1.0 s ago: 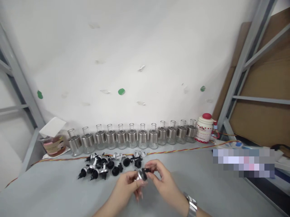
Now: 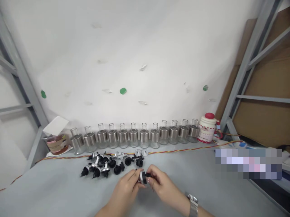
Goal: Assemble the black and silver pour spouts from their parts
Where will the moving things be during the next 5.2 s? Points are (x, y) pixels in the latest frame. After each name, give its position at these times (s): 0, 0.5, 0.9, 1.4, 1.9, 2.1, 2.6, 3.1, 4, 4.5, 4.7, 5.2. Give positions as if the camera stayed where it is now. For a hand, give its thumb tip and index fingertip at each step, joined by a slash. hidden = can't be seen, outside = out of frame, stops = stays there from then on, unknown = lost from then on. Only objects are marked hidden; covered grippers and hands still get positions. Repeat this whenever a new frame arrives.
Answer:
silver spout body: (141, 177) (143, 181) (141, 173) (146, 179) hidden hidden hidden hidden hidden hidden hidden (145, 189)
black ribbed stopper: (145, 177) (147, 180) (145, 171) (150, 179) (146, 179) (143, 177) (146, 180) (146, 183) stops
left hand: (138, 182)/(146, 171) (142, 187)/(149, 179) (144, 179)/(146, 167) (147, 186)/(149, 166) (145, 177)/(144, 186) (144, 175)/(144, 184) (145, 175)/(148, 183) (144, 174)/(148, 185) (146, 180)/(147, 188) (143, 173)/(149, 179) (144, 174)/(148, 181) (144, 172)/(147, 188)
right hand: (148, 178)/(149, 180) (150, 183)/(149, 187) (147, 172)/(146, 172) (150, 165)/(146, 177) (148, 170)/(147, 183) (146, 173)/(145, 185) (146, 170)/(142, 178) (144, 172)/(145, 182) (146, 174)/(142, 183) (146, 171)/(142, 182) (145, 172)/(140, 181) (145, 170)/(143, 184)

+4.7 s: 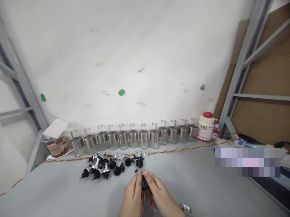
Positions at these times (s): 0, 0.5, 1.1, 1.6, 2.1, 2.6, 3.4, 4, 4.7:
silver spout body: hidden (145, 190) (138, 179) hidden hidden hidden (141, 181) stops
black ribbed stopper: (145, 184) (145, 184) (138, 172) (142, 177) (140, 175) (146, 180) (143, 184) (144, 183) (138, 177)
left hand: (143, 174)/(148, 182) (143, 173)/(147, 188) (135, 164)/(138, 181) (141, 171)/(142, 181) (138, 169)/(140, 180) (143, 176)/(143, 187) (148, 181)/(143, 193) (148, 181)/(146, 191) (138, 166)/(141, 186)
right hand: (144, 172)/(140, 182) (144, 170)/(143, 185) (141, 179)/(142, 185) (143, 185)/(146, 184) (141, 182)/(144, 184) (139, 186)/(146, 183) (139, 197)/(147, 191) (143, 195)/(149, 191) (138, 195)/(145, 192)

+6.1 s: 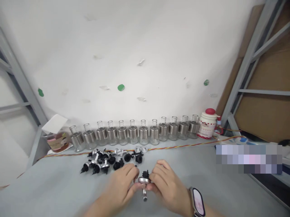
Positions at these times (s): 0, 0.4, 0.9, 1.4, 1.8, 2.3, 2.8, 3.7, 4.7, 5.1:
silver spout body: (144, 184) (148, 191) (146, 186) (147, 184) (148, 190) (145, 182) (147, 191) (148, 175) (148, 165) (146, 165)
black ribbed stopper: (145, 175) (147, 181) (146, 177) (145, 176) (145, 181) (143, 175) (143, 177) (143, 169) (149, 160) (149, 160)
left hand: (143, 184)/(140, 184) (141, 190)/(141, 195) (138, 184)/(142, 193) (143, 188)/(143, 191) (143, 188)/(142, 198) (142, 183)/(141, 185) (142, 186)/(140, 193) (143, 182)/(141, 182) (131, 169)/(138, 164) (135, 167)/(139, 163)
right hand: (149, 183)/(150, 186) (149, 192)/(152, 191) (152, 184)/(150, 190) (152, 184)/(148, 185) (152, 184)/(149, 192) (149, 178)/(149, 181) (149, 183)/(145, 181) (146, 162)/(145, 173) (152, 160)/(150, 159) (149, 162)/(148, 159)

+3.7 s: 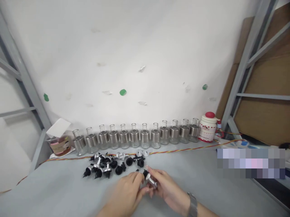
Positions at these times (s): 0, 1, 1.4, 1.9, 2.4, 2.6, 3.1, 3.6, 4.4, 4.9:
silver spout body: (150, 180) (150, 169) (148, 169) (153, 164) (148, 167) (147, 169) (148, 171) stops
black ribbed stopper: (145, 174) (151, 164) (151, 164) (152, 166) (153, 168) (152, 169) (152, 171) (152, 173) stops
left hand: (145, 186)/(144, 186) (133, 173)/(140, 169) (137, 171)/(141, 167) (137, 170)/(142, 169) (140, 166)/(141, 165) (140, 167)/(142, 166) (141, 169)/(143, 168) stops
right hand: (149, 166)/(147, 178) (155, 164)/(152, 162) (151, 166)/(150, 163) (157, 160)/(156, 163) (153, 163)/(156, 172) (153, 163)/(155, 174) (152, 165)/(155, 176) stops

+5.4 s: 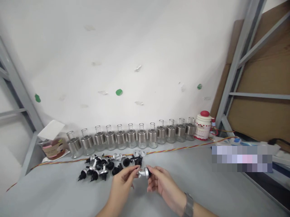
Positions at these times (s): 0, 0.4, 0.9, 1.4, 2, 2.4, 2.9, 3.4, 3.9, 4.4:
silver spout body: (145, 173) (145, 172) (144, 173) (145, 172) (142, 171) (145, 177) (144, 181) (144, 177) (145, 175) (145, 171)
black ribbed stopper: (150, 174) (150, 173) (149, 173) (149, 173) (146, 170) (150, 181) (149, 185) (149, 181) (150, 179) (148, 174)
curved black spout flap: hidden hidden hidden hidden hidden hidden hidden (117, 166) (129, 184) (141, 215)
left hand: (138, 171)/(139, 168) (140, 172)/(139, 165) (138, 169)/(139, 167) (141, 180)/(141, 166) (136, 172)/(135, 168) (127, 164)/(126, 161) (122, 168)/(122, 164) (126, 159)/(126, 163) (132, 166)/(130, 167) (137, 173)/(136, 170)
right hand: (148, 166)/(151, 173) (149, 165)/(151, 172) (148, 166)/(151, 174) (149, 165)/(149, 173) (147, 168)/(146, 174) (145, 184)/(142, 179) (144, 188)/(142, 185) (144, 183)/(143, 175) (144, 180)/(143, 176) (147, 179)/(141, 167)

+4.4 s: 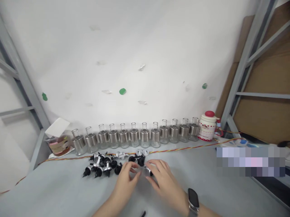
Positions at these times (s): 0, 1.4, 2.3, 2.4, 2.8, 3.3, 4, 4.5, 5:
silver spout body: (148, 171) (161, 186) (145, 178) (143, 178) (147, 182) (146, 179) (146, 182) (147, 184) (150, 187)
black ribbed stopper: (151, 173) (161, 192) (147, 183) (146, 182) (150, 185) hidden hidden hidden hidden
curved black spout flap: (144, 213) (158, 172) (149, 169) (148, 170) (148, 171) (146, 174) (146, 179) (147, 181) (148, 184)
left hand: (140, 171)/(139, 168) (154, 196)/(146, 176) (146, 186)/(143, 171) (147, 185)/(141, 174) (148, 176)/(143, 176) (148, 179)/(145, 180) (149, 182)/(148, 183) (149, 185)/(149, 186) (151, 191)/(152, 185)
right hand: (150, 178)/(144, 166) (156, 160)/(158, 168) (150, 169)/(147, 170) (150, 170)/(147, 169) (152, 168)/(148, 167) (151, 169)/(153, 177) (150, 175)/(157, 180) (151, 179)/(159, 181) (150, 175)/(155, 181)

